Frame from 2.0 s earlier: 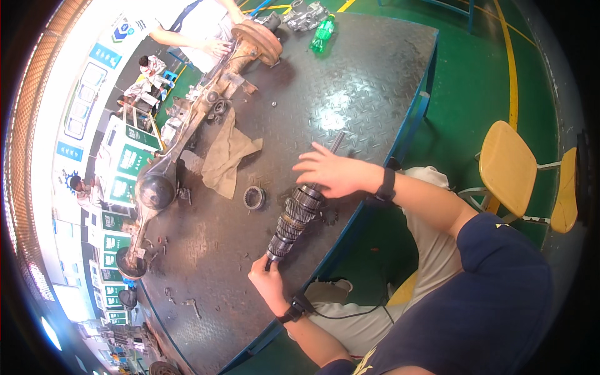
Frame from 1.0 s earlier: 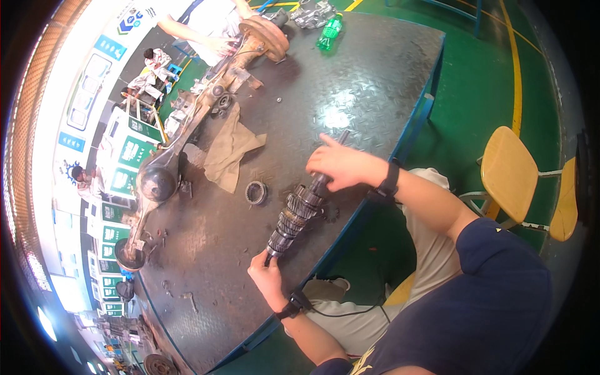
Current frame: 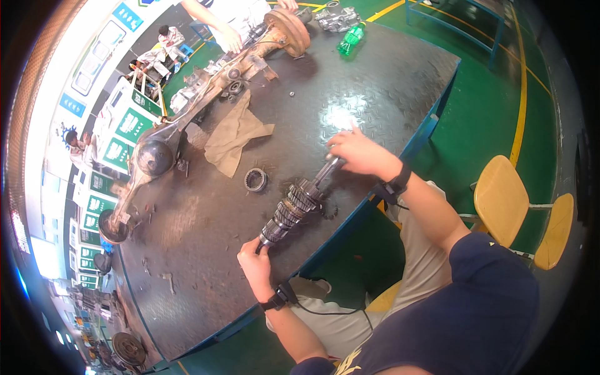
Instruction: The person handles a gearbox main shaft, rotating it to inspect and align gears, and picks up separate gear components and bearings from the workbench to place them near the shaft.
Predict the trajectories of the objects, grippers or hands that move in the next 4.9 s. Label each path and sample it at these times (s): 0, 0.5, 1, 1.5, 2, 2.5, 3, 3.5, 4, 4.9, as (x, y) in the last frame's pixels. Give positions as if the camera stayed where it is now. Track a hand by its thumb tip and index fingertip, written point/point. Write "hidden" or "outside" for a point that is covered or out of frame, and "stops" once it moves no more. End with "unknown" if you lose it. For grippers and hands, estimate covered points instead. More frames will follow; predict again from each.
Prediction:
steel ball bearing: (336, 159) (320, 179) (348, 144) (323, 181) (352, 139) (338, 159) (332, 166) stops
splined synchronizer hub: (273, 231) (273, 231) (273, 230) (274, 230) (276, 228) (284, 220) (283, 220) (282, 222) (279, 223) (280, 219)
small dark gear: (311, 190) (311, 187) (311, 188) (314, 187) (313, 188) (318, 180) stops
large helical gear: (301, 199) (301, 198) (302, 197) (302, 197) (304, 196) (310, 189) stops
small helical gear: (283, 218) (283, 218) (283, 218) (284, 218) (287, 215) (294, 208) stops
right hand: (345, 169)/(332, 160) (326, 188)/(308, 174) (357, 153)/(340, 139) (331, 190)/(311, 172) (362, 152)/(345, 129) (357, 163)/(330, 141) (341, 172)/(325, 162) (338, 171)/(330, 166) stops

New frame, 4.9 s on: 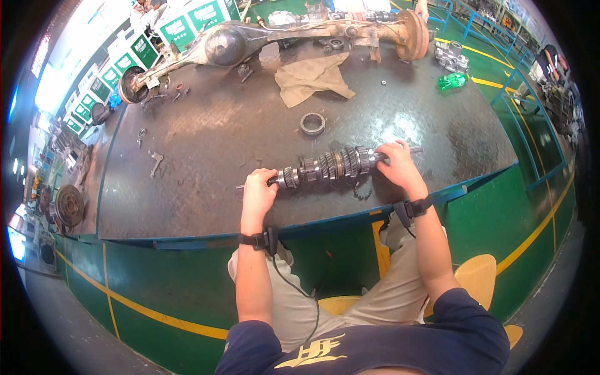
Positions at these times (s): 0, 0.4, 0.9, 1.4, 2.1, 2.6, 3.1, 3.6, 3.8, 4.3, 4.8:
short geared input shaft: (276, 179) (277, 176) (267, 169) (266, 165) (265, 162) (262, 163) (255, 161) (257, 160) (257, 156) (258, 143) (269, 129)
left hand: (275, 185)/(276, 172) (278, 181)/(276, 170) (269, 174)/(267, 161) (273, 176)/(263, 159) (275, 177)/(261, 158) (272, 176)/(253, 153) (252, 178)/(240, 163) (242, 187)/(237, 182) (236, 181)/(233, 178) (238, 144)/(232, 140) (261, 114)/(255, 112)

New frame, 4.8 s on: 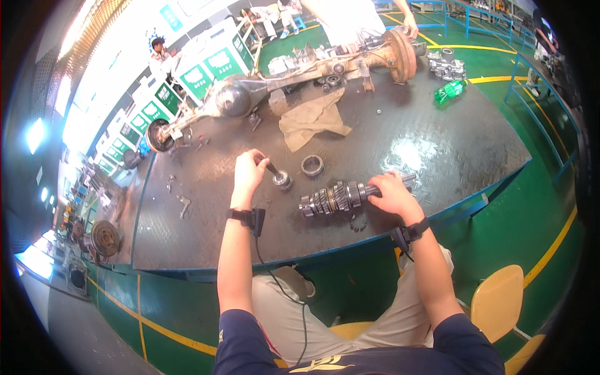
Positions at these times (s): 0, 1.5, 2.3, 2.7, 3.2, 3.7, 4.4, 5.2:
thin brass synchronizer ring: (304, 206) (275, 206) (264, 199) (265, 193) (270, 194) (270, 201) (262, 206) (264, 205)
splined synchronizer hub: (309, 205) (316, 210) (320, 212) (319, 210) (320, 211) (316, 210) (314, 210) (307, 210)
small dark gear: (355, 193) (365, 192) (369, 189) (369, 191) (372, 192) (369, 193) stops
large helical gear: (342, 196) (350, 196) (354, 195) (354, 197) (355, 197) (353, 198) stops
small helical gear: (322, 202) (330, 204) (334, 205) (334, 205) (335, 206) (332, 205) (331, 205) (326, 205)
left hand: (268, 160)/(263, 159) (284, 213)/(273, 188) (272, 200)/(261, 193) (273, 196)/(261, 187) (277, 197)/(266, 186) (278, 205)/(269, 189) (272, 210)/(262, 195) (313, 220)/(310, 194)

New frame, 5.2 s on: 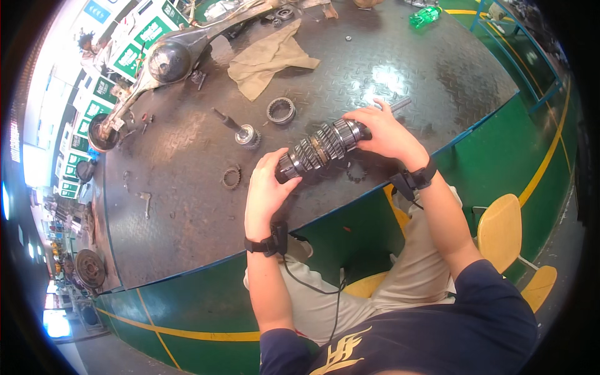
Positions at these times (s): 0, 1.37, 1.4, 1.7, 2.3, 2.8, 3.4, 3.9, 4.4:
long gearbox main shaft: (333, 141) (334, 139) (334, 139) (336, 138) (334, 136) (327, 123) (326, 122) (328, 135) (335, 136)
steel ball bearing: (361, 130) (396, 109) (398, 108) (406, 104) (416, 103) stops
splined synchronizer hub: (287, 168) (267, 176) (266, 175) (260, 181) (257, 186) hidden hidden hidden (256, 185)
small dark gear: (347, 133) (338, 137) (338, 137) (340, 136) (335, 134) (331, 121) (334, 120) (342, 129) (345, 133)
large helical gear: (331, 142) (325, 143) (325, 143) (327, 142) (323, 140) (316, 127) (318, 124) (323, 137) (326, 139)
small helical gear: (305, 156) (299, 155) (299, 155) (301, 155) (299, 153) (291, 138) (293, 132) (298, 152) (299, 150)
left hand: (296, 179)/(286, 148) (272, 191)/(261, 162) (271, 191)/(260, 163) (261, 196)/(250, 170) (260, 201)/(248, 175) (288, 178)/(272, 141) (293, 158)/(278, 123) (299, 173)/(285, 140) (310, 164)/(296, 131)
right hand: (360, 144)/(345, 119) (398, 124)/(387, 98) (399, 123)/(388, 97) (404, 118)/(395, 93) (414, 115)/(414, 92) (346, 132)/(329, 105) (351, 131)/(334, 103) (345, 148)/(329, 106) (350, 148)/(333, 119)

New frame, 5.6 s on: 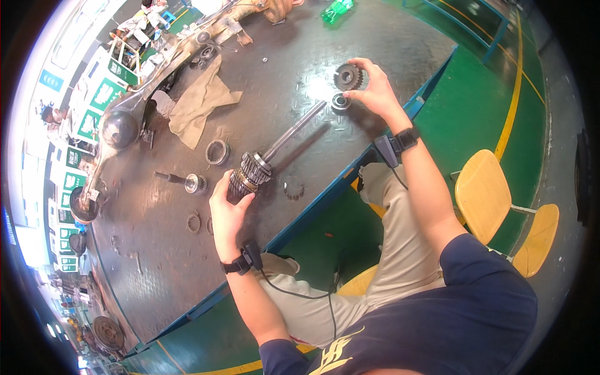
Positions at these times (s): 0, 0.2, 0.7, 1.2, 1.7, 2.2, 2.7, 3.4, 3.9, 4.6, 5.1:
small dark gear: (349, 77) (362, 81) (369, 82) (363, 83) stops
large helical gear: (256, 168) (257, 168) (260, 166) (259, 166) (266, 164) (266, 162) (276, 146) (276, 147) (324, 109) (327, 95) (299, 109)
small helical gear: (238, 187) (239, 186) (244, 184) (248, 182) (252, 181) (251, 180) (251, 179) (246, 184) stops
right hand: (346, 97)/(348, 65) (359, 94)/(365, 68) (366, 98)/(374, 68) (293, 162)/(268, 129) (278, 179)/(251, 146) (277, 175)/(252, 149) (287, 160)/(266, 132) (285, 161)/(265, 134) (328, 126)/(317, 97) (322, 112)/(324, 80) (294, 122)/(298, 89)

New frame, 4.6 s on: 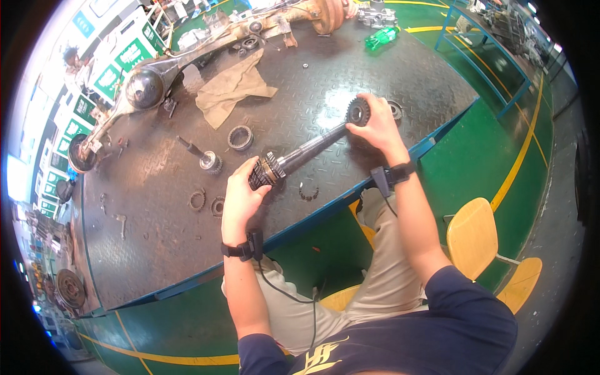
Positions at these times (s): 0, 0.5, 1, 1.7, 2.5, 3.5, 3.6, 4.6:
large helical gear: (358, 112) (329, 118) (327, 125) (332, 119) stops
small helical gear: (258, 176) (260, 177) (261, 177) (257, 178) (235, 199) (242, 200) (242, 200) hidden
left hand: (269, 189)/(256, 158) (269, 189)/(259, 158) (270, 189)/(260, 158) (268, 190)/(254, 159) (245, 209)/(234, 184) (249, 211)/(239, 187) (251, 209)/(240, 184) (276, 186)/(260, 162)
right hand: (349, 127)/(358, 98) (321, 129)/(331, 100) (324, 136)/(331, 103) (287, 187)/(267, 153) (282, 182)/(267, 158) (295, 178)/(273, 158) (295, 178)/(274, 159) (293, 181)/(275, 153)

